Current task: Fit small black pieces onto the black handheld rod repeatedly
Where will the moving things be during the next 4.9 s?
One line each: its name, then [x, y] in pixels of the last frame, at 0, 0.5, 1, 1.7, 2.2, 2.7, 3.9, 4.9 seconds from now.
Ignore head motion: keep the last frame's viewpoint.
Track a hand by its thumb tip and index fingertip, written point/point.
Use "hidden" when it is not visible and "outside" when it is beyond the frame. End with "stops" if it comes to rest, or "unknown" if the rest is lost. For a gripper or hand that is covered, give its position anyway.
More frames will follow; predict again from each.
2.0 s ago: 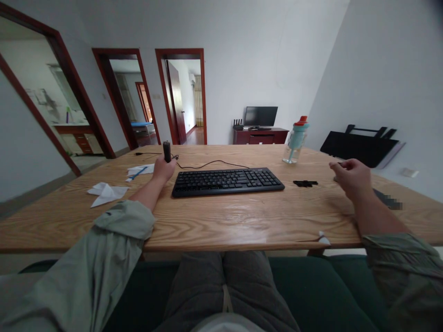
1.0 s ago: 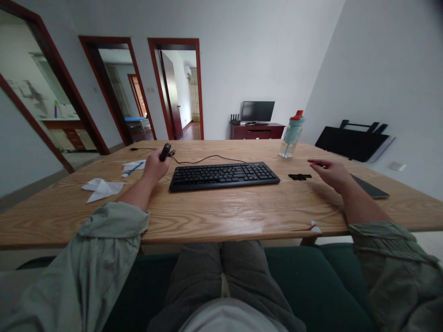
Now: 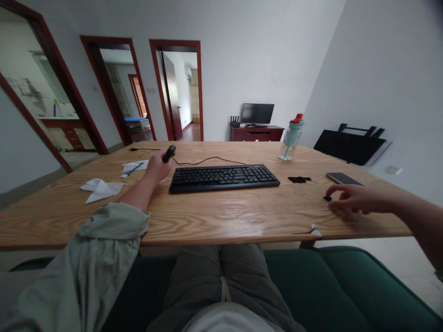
black handheld rod tool: [168, 154] [168, 155] [169, 154] [170, 155] [184, 151] [236, 163] [240, 165] [237, 172]
small black keycap: [327, 198] [311, 185] [308, 181] [306, 180] hidden hidden hidden hidden
left hand: [171, 160]/[170, 159] [172, 161]/[171, 160] [172, 161]/[172, 159] [174, 161]/[173, 160] [188, 159]/[187, 158] [222, 175]/[225, 163] [219, 181]/[220, 183] [217, 180]/[217, 182]
right hand: [328, 198]/[331, 192] [315, 185]/[312, 184] [312, 183]/[311, 183] [311, 182]/[308, 180] [283, 173]/[281, 169] [225, 162]/[222, 162] [225, 167]/[227, 168] [225, 176]/[222, 171]

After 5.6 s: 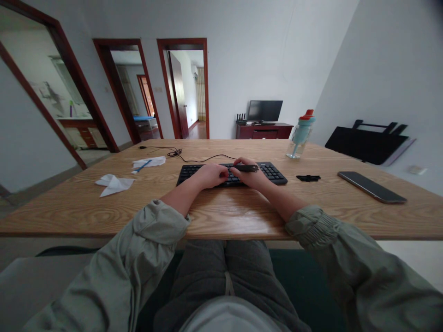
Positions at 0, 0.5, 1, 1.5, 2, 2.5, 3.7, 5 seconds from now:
left hand: [226, 179]/[226, 180] [226, 180]/[226, 181] [230, 178]/[229, 181] [230, 178]/[229, 180] [226, 179]/[227, 180] [227, 181]/[230, 182] [234, 176]/[231, 172] [233, 169]/[234, 164]
right hand: [232, 170]/[234, 168] [232, 172]/[233, 169] [233, 176]/[233, 173] [233, 172]/[237, 171] [234, 174]/[236, 173] [235, 174]/[236, 172] [235, 172]/[234, 172] [233, 177]/[230, 176]

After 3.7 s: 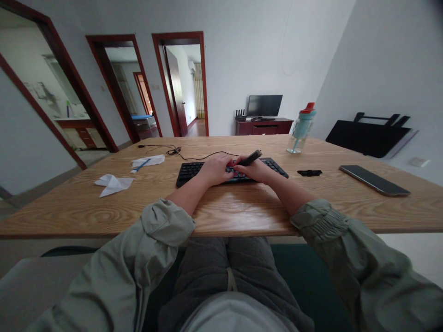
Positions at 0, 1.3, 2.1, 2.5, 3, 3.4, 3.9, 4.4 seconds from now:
black handheld rod tool: [248, 160] [240, 158] [228, 156] [229, 154] [229, 153] [226, 149] [196, 137] [174, 136]
left hand: [234, 173]/[231, 169] [233, 166]/[234, 161] [225, 166]/[230, 161] [226, 166]/[229, 162] [225, 163]/[229, 160] [224, 158]/[226, 156] [204, 146]/[202, 145] [184, 146]/[180, 146]
right hand: [235, 168]/[234, 169] [233, 174]/[230, 173] [231, 179]/[226, 175] [230, 178]/[225, 176] [230, 178]/[225, 177] [228, 177]/[226, 173] [228, 178]/[222, 167] [237, 173]/[233, 169]

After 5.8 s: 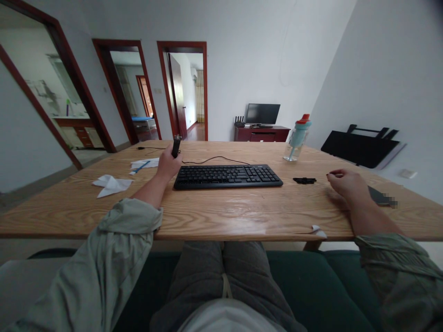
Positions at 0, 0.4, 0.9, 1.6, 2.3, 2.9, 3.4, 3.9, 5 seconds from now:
small black keycap: [338, 175] [330, 180] [321, 185] [316, 183] stops
right hand: [328, 176]/[329, 177] [319, 186]/[322, 187] [326, 187]/[324, 186] [317, 185]/[321, 187] [316, 185]/[318, 186] [320, 185]/[320, 185] [317, 183]/[318, 184] unknown

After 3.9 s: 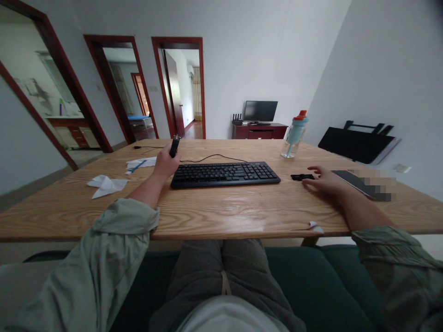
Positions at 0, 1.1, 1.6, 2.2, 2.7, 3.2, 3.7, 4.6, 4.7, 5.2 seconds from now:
black handheld rod tool: [174, 147] [175, 146] [179, 145] [237, 160] [244, 158] [245, 159] stops
left hand: [178, 155]/[176, 155] [178, 155]/[176, 155] [185, 154]/[183, 154] [226, 173]/[231, 165] [226, 172]/[225, 170] [227, 179]/[226, 179] stops

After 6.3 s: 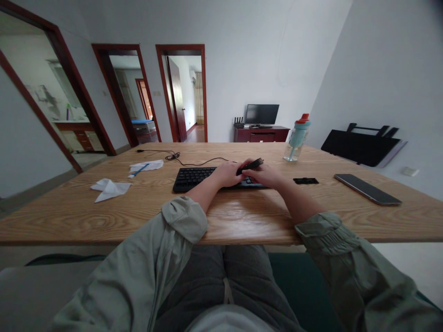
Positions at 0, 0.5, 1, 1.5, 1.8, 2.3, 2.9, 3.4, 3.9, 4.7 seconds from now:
black handheld rod tool: [251, 166] [243, 163] [242, 165] [235, 164] [236, 164] [235, 163] [233, 161] [221, 153] [181, 142] [173, 145]
small black keycap: hidden hidden hidden [237, 181] [237, 182] [237, 182] [236, 182] [235, 181] [236, 181] [267, 156]
left hand: [245, 175]/[245, 169] [236, 170]/[234, 166] [235, 172]/[235, 167] [231, 172]/[232, 167] [231, 172]/[232, 167] [231, 171]/[233, 167] [229, 171]/[231, 168] [222, 162]/[222, 162] [189, 153]/[186, 152] [177, 156]/[175, 155]
right hand: [243, 172]/[241, 170] [237, 179]/[237, 180] [235, 178]/[232, 179] [234, 184]/[230, 179] [232, 185]/[228, 182] [232, 185]/[228, 183] [231, 186]/[228, 183] [231, 183]/[226, 174] [231, 184]/[230, 181] [257, 157]/[260, 157]

